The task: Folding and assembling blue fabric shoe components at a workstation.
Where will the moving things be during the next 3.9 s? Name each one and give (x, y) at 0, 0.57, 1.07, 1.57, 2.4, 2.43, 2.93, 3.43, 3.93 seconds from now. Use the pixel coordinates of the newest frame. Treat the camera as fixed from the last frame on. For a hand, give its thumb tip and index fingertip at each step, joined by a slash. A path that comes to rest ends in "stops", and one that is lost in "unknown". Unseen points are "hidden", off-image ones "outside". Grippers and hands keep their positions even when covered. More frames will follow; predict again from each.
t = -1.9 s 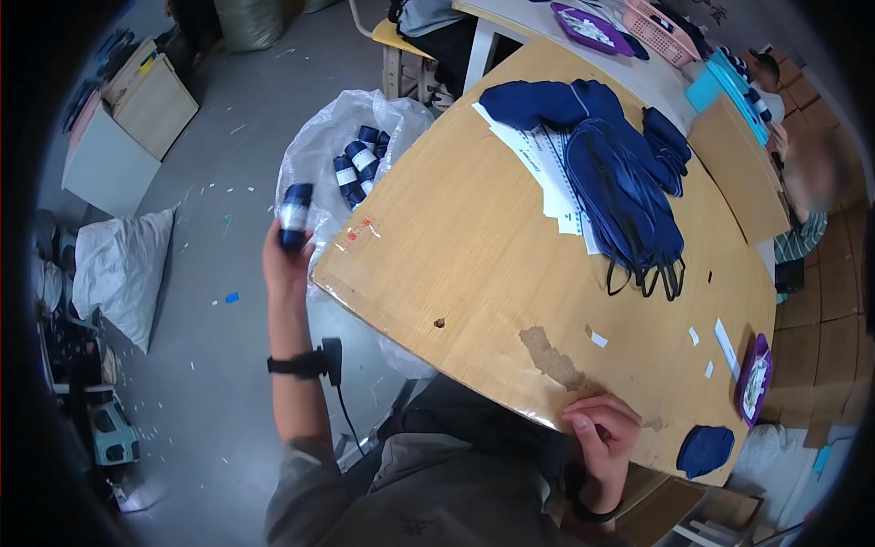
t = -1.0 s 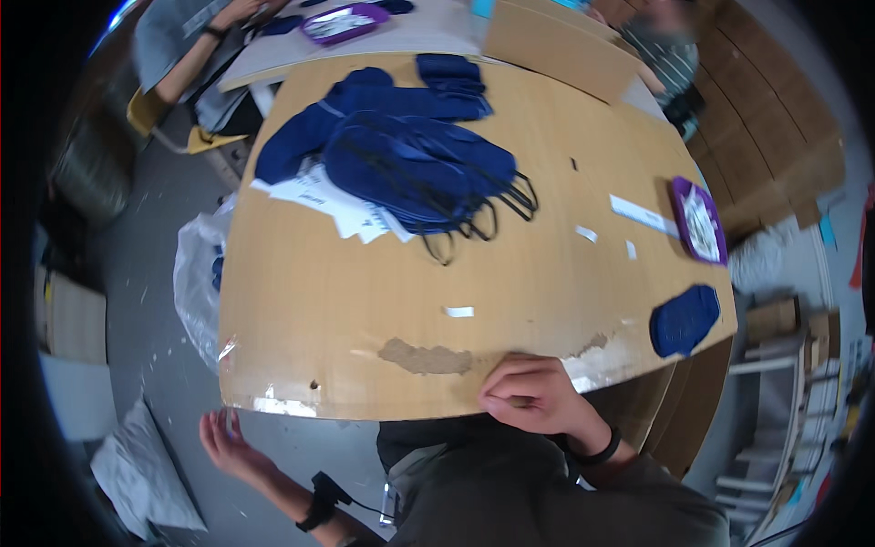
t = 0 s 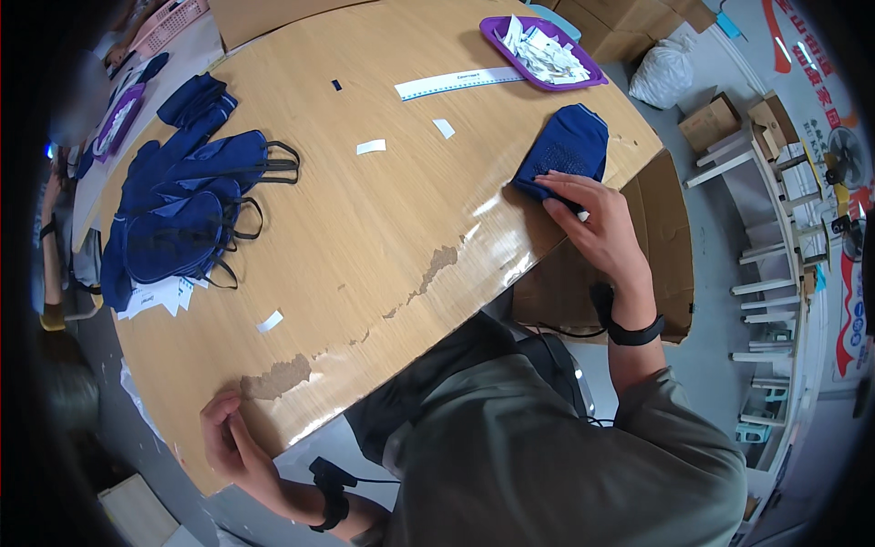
navy socks with grip dots: (565, 153) (547, 156) (539, 162) (537, 155) (554, 141) (558, 135) (585, 85) (597, 74) (360, 397)
left hand: (228, 412)/(234, 406) (234, 414)/(241, 409) (232, 425)/(240, 408) (235, 426)/(241, 407) (238, 430)/(241, 410) (238, 429)/(241, 409) (236, 426)/(239, 404) (236, 426)/(237, 405) (367, 506)/(282, 457)
right hand: (551, 204)/(544, 183) (551, 193)/(536, 178) (526, 245)/(518, 203) (532, 220)/(525, 197) (580, 150)/(575, 152) (588, 142)/(578, 143) (659, 76)/(639, 68) (704, 31)/(674, 21) (391, 357)/(360, 322)

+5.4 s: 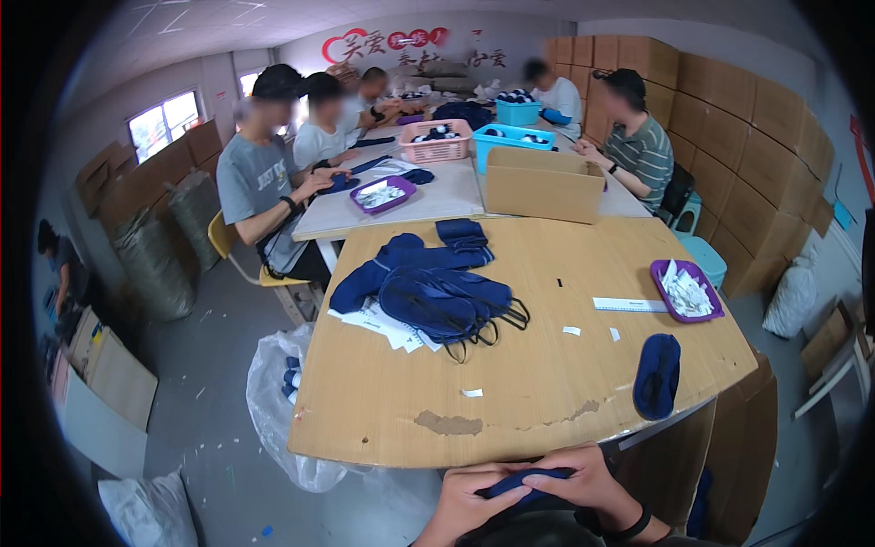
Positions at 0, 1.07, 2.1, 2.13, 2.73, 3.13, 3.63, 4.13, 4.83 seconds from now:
navy socks with grip dots: (526, 483) (512, 413) (521, 418) (518, 421) (507, 426) (506, 453) (526, 461) (555, 462) (568, 413)
left hand: (523, 485)/(520, 474) (489, 447)/(489, 393) (489, 496)/(503, 475) (487, 495)/(503, 476) (509, 480)/(491, 446) (515, 468)/(490, 443) (518, 472)/(518, 456) (540, 473)/(536, 461) (532, 457)/(524, 407)
right hand: (526, 485)/(526, 472) (526, 357)/(535, 355) (534, 387)/(549, 359) (534, 387)/(547, 360) (516, 450)/(514, 422) (516, 472)/(503, 451) (537, 470)/(549, 447) (558, 465)/(567, 453) (587, 370)/(589, 363)

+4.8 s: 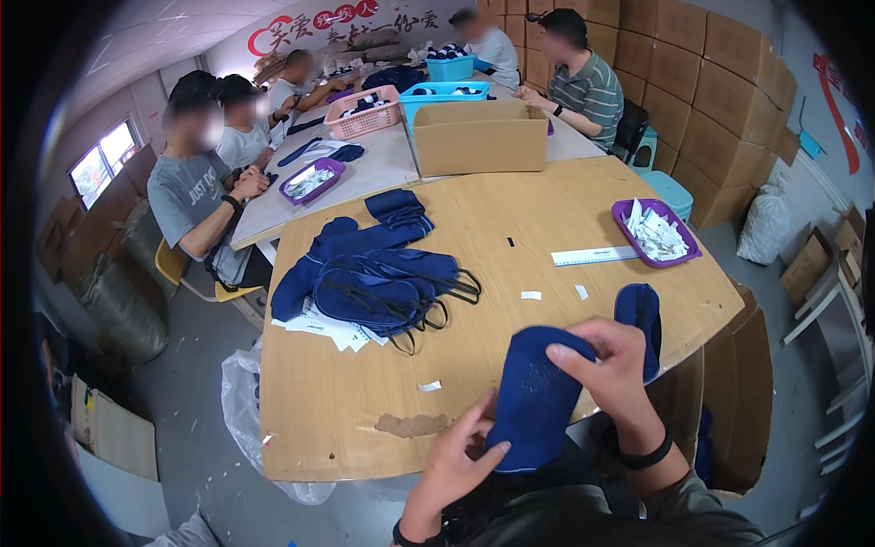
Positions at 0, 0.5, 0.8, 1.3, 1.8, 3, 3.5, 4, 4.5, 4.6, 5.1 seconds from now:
navy socks with grip dots: (537, 399) (506, 380) stops
navy eye mask with black straps: (640, 324) (640, 324) (640, 324) (631, 332) (638, 333) (544, 424) (554, 452) (499, 479) (517, 467) (518, 468) (496, 437)
left hand: (509, 447)/(490, 393) (488, 422)/(472, 383) (494, 436)/(503, 420) (501, 441)/(507, 422) (502, 439)/(504, 420) (544, 453)/(530, 408) (549, 484)/(535, 431) (504, 485)/(484, 454) (512, 471)/(509, 435) (519, 468)/(516, 436) (472, 467)/(480, 430)
right hand: (550, 351)/(553, 341) (541, 299)/(542, 290) (573, 367)/(568, 353) (633, 405)/(629, 355) (643, 387)/(635, 356) (548, 469)/(547, 437) (551, 471)/(555, 450) (523, 474)/(536, 473) (526, 470)/(523, 451) (525, 470)/(523, 454) (524, 467)/(528, 441)

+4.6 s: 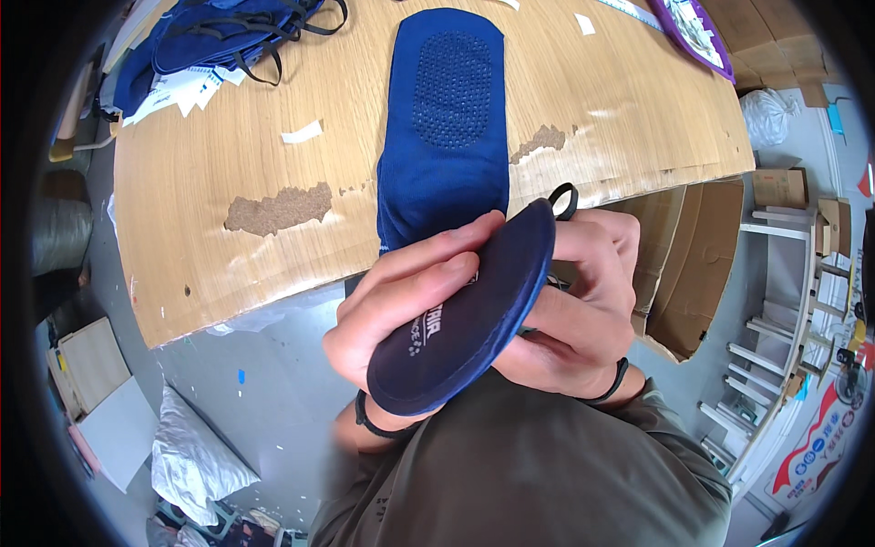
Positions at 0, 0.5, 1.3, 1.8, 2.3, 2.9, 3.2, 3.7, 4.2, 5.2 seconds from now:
navy eye mask with black straps: (465, 315) (418, 237) (406, 232) (407, 276) (432, 270) (414, 277) (406, 286) (358, 325) (301, 332) (247, 335)
left hand: (473, 336)/(467, 247) (373, 313)/(390, 225) (310, 271)/(341, 209) (327, 320)/(352, 187) (343, 313)/(392, 246) (307, 285)/(330, 247) (276, 283)/(306, 228) (252, 269)/(286, 208) (227, 281)/(254, 265) (353, 276)/(308, 228)
right hand: (477, 310)/(477, 283) (474, 303)/(489, 256) (461, 300)/(484, 285) (479, 323)/(505, 243) (480, 320)/(490, 301) (451, 309)/(445, 280) (482, 295)/(498, 288) (541, 380)/(538, 393) (461, 355)/(447, 330) (443, 357)/(454, 339)

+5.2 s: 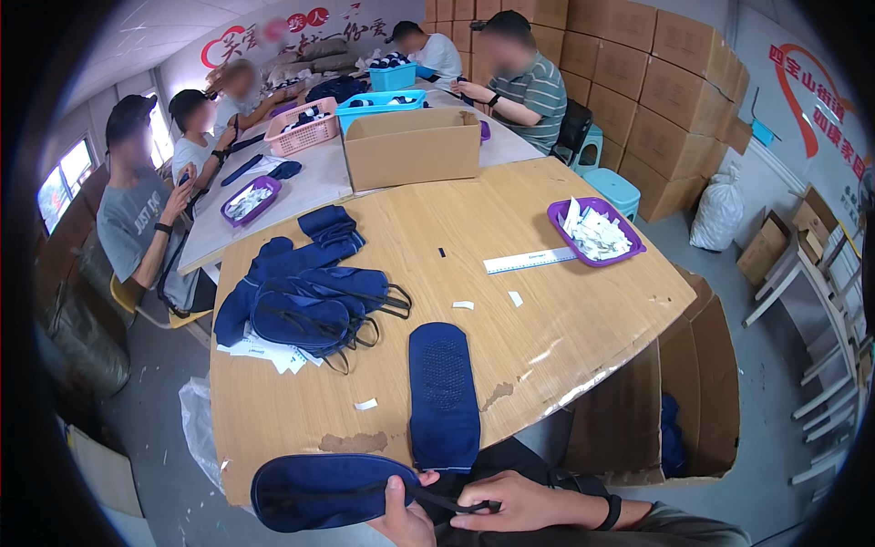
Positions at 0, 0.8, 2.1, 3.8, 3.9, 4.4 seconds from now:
navy eye mask with black straps: (344, 492) (492, 460) (474, 452) (483, 485) (483, 486) (511, 514)
left hand: (400, 478)/(371, 454) (500, 503)/(507, 496) (450, 500)/(472, 480) (495, 487)/(488, 465) (496, 488)/(489, 467) (516, 525)/(510, 515)
right hand: (459, 520)/(467, 511) (502, 499)/(495, 480) (476, 456)/(474, 450) (489, 482)/(490, 492) (490, 483)/(491, 492) (521, 514)/(512, 512)

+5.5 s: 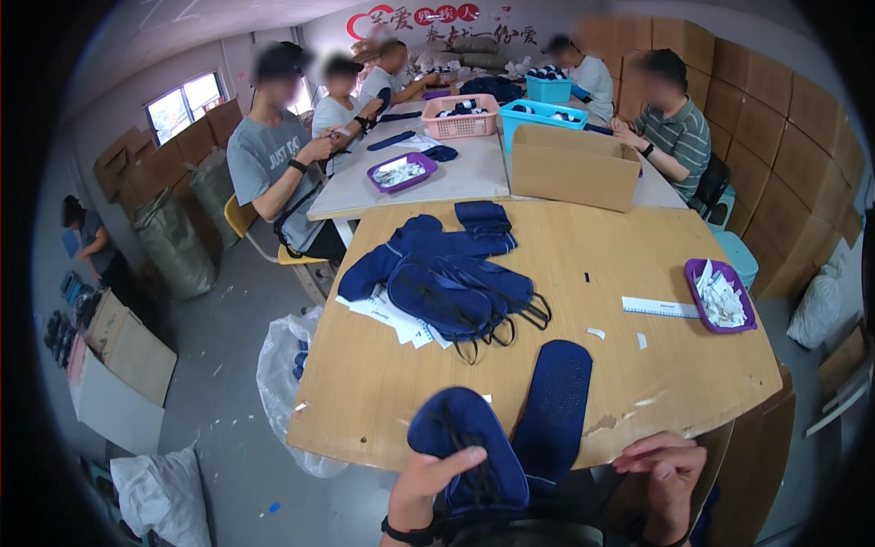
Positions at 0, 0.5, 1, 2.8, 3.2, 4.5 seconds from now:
navy eye mask with black straps: (469, 451) (470, 447) (485, 461) (491, 466) (494, 460) (460, 444)
left hand: (481, 453)/(473, 416) (480, 450)/(472, 415) (490, 459)/(487, 425) (497, 460)/(495, 458) (502, 457)/(497, 455) (464, 438)/(452, 415)

